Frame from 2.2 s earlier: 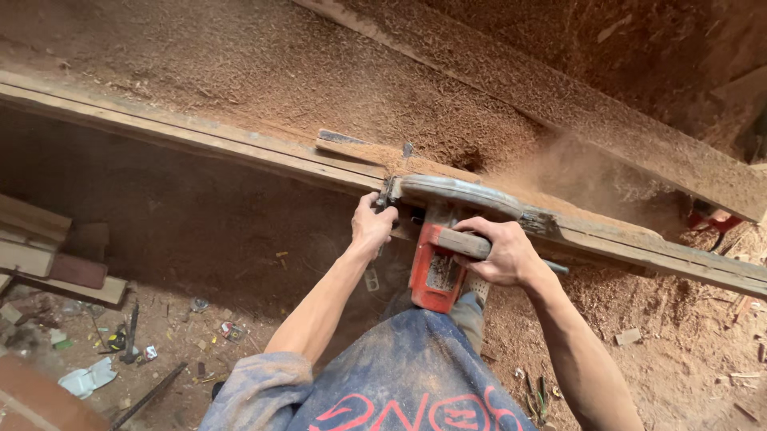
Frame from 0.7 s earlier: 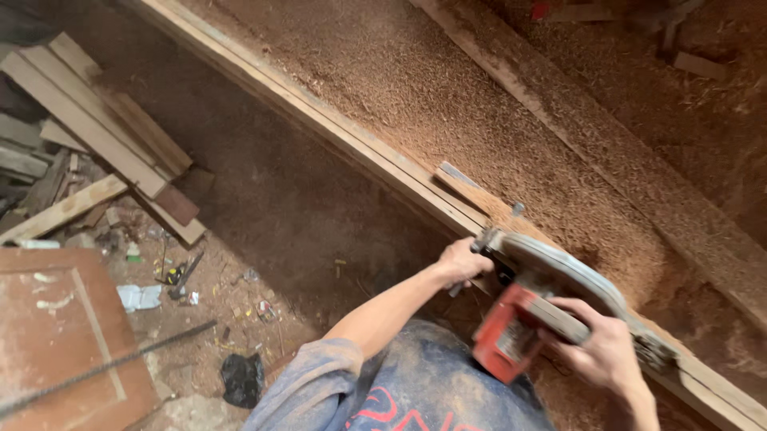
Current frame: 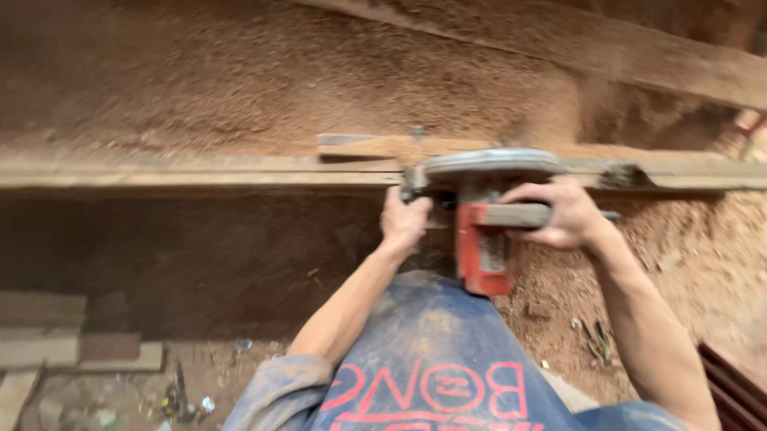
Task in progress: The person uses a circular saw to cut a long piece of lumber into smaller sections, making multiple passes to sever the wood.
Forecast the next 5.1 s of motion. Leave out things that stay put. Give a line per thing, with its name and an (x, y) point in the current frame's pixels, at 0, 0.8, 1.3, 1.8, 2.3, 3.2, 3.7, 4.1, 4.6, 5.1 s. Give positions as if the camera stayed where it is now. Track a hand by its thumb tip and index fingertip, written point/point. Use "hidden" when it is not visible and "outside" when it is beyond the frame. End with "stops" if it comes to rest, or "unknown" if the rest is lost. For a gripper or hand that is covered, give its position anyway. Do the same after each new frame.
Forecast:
red and silver circular saw: (482, 208) (424, 206) (400, 202) (375, 207) (345, 207) (326, 208) (276, 210) (231, 210) (176, 209) (147, 205)
left hand: (425, 201)/(412, 190) (368, 204)/(352, 191) (345, 200)/(326, 188) (328, 200)/(311, 187) (300, 200)/(282, 187) (280, 203)/(272, 191) (234, 205)/(225, 194) (192, 206)/(182, 197) (142, 204)/(119, 193) (129, 198)/(127, 189)
right hand: (513, 234)/(502, 201) (448, 238)/(435, 205) (415, 236)/(404, 204) (387, 237)/(377, 206) (354, 238)/(343, 208) (332, 238)/(318, 208) (272, 238)/(259, 207) (219, 238)/(202, 209) (146, 239)/(132, 208) (118, 236)/(107, 206)

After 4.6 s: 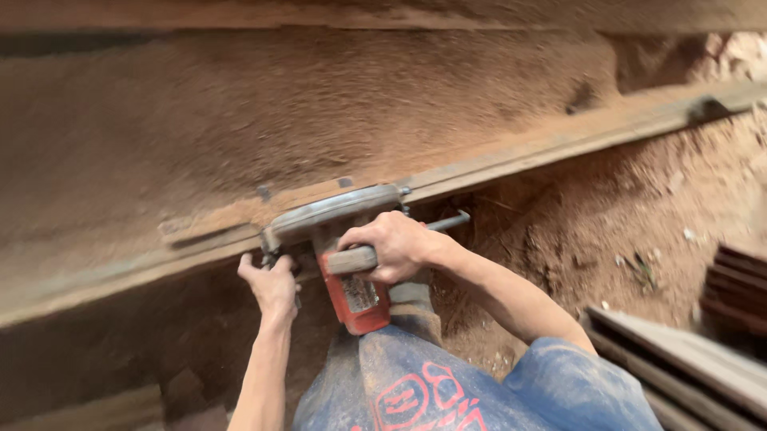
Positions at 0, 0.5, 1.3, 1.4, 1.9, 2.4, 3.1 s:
red and silver circular saw: (343, 248) (318, 252) (278, 274) (252, 281) (159, 310) (118, 328) (80, 342)
left hand: (287, 257)/(254, 254) (271, 255)/(257, 248) (234, 276)/(225, 269) (209, 285)/(207, 278) (118, 315)/(104, 307) (89, 323)/(76, 317) (54, 334)/(45, 327)
right hand: (362, 277)/(341, 251) (334, 282)/(316, 257) (285, 305)/(259, 281) (259, 316)/(229, 291) (138, 359)/(117, 330) (84, 377)/(54, 351) (42, 388)/(18, 359)

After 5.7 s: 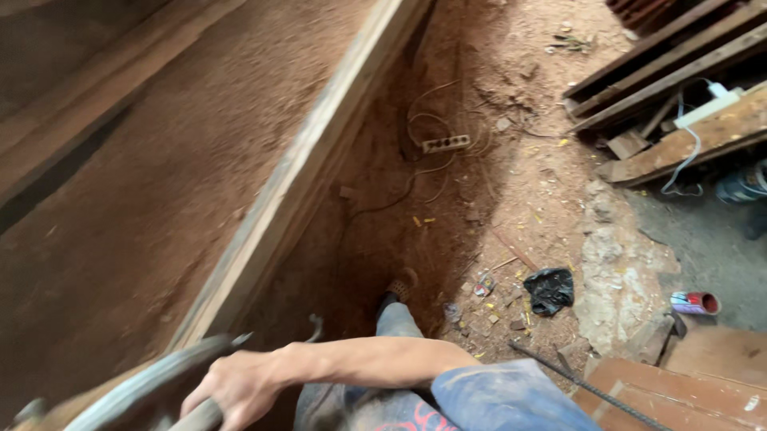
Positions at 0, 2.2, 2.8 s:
red and silver circular saw: (150, 401) outside outside
right hand: outside/(189, 420) outside outside

